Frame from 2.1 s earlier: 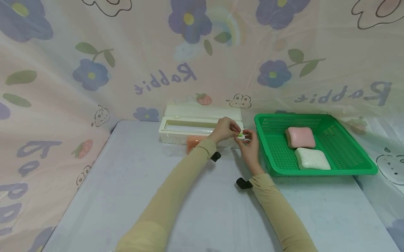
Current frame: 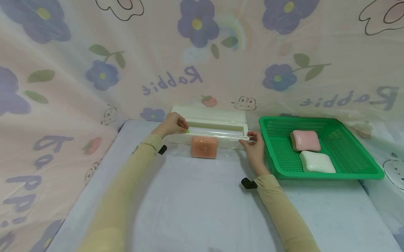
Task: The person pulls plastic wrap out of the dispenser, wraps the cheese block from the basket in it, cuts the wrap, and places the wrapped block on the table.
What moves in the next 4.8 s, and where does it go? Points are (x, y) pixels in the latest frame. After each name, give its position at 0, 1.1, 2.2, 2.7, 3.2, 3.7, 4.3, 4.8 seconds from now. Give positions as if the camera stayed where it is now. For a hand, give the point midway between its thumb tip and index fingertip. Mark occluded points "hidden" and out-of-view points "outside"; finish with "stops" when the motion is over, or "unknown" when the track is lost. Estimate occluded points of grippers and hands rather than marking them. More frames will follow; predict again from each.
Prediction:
pink and orange cheese block in wrap: (205, 147) (205, 147) (204, 151) (204, 165) (203, 165) (203, 165) (205, 167) (207, 170)
small green slide cutter: (187, 131) (168, 129) stops
left hand: (189, 130) (166, 124) (182, 149) (181, 159) (179, 162) (192, 170) (190, 166) (193, 161)
right hand: (246, 136) (246, 136) (232, 150) (234, 168) (235, 149) (215, 144) (217, 155) (222, 169)

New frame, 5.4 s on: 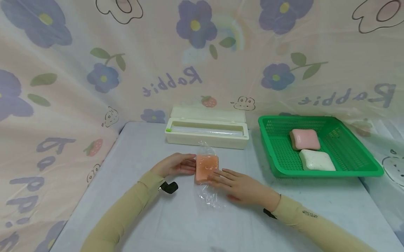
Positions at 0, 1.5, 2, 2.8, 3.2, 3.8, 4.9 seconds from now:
right hand: (221, 189) (205, 174) (208, 167) (208, 186) (207, 184) (206, 182) (228, 165)

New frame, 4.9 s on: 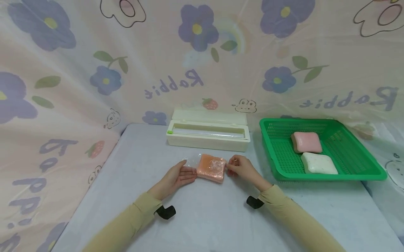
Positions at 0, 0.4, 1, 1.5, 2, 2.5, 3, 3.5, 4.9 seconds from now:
right hand: (229, 167) (232, 166) (230, 175) (231, 159) (228, 174) (214, 192) (209, 180) (211, 165) (213, 174)

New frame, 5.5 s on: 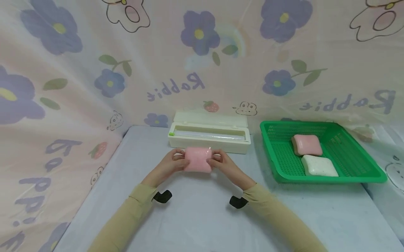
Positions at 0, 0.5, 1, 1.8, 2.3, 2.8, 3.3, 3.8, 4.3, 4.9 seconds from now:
pink and orange cheese block in wrap: (198, 160) (166, 159) (155, 157) stops
left hand: (188, 158) (157, 156) (144, 155) (158, 140) (166, 136) (166, 135) (164, 125) (182, 125) (189, 125) (190, 129)
right hand: (210, 158) (185, 159) (173, 156) (191, 152) (217, 142) (226, 138) (242, 125) (246, 126) (241, 134) (240, 137)

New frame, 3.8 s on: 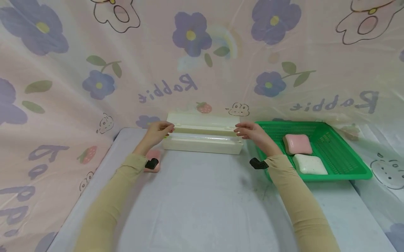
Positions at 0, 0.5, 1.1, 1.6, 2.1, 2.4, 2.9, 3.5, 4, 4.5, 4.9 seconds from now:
left hand: (175, 127) (182, 127) (183, 131) (181, 135) (180, 133) (182, 131) (179, 130) (178, 129) (177, 126) (174, 124) (174, 122)
right hand: (239, 127) (235, 135) (233, 138) (232, 141) (233, 138) (234, 135) (234, 136) (236, 133) (238, 130) (241, 129) (243, 129)

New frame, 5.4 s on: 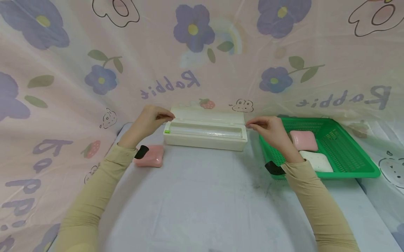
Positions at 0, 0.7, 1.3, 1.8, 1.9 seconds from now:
left hand: (173, 119) (168, 115) (163, 113) (159, 114) (158, 115)
right hand: (250, 125) (253, 122) (257, 123) (262, 127) (263, 128)

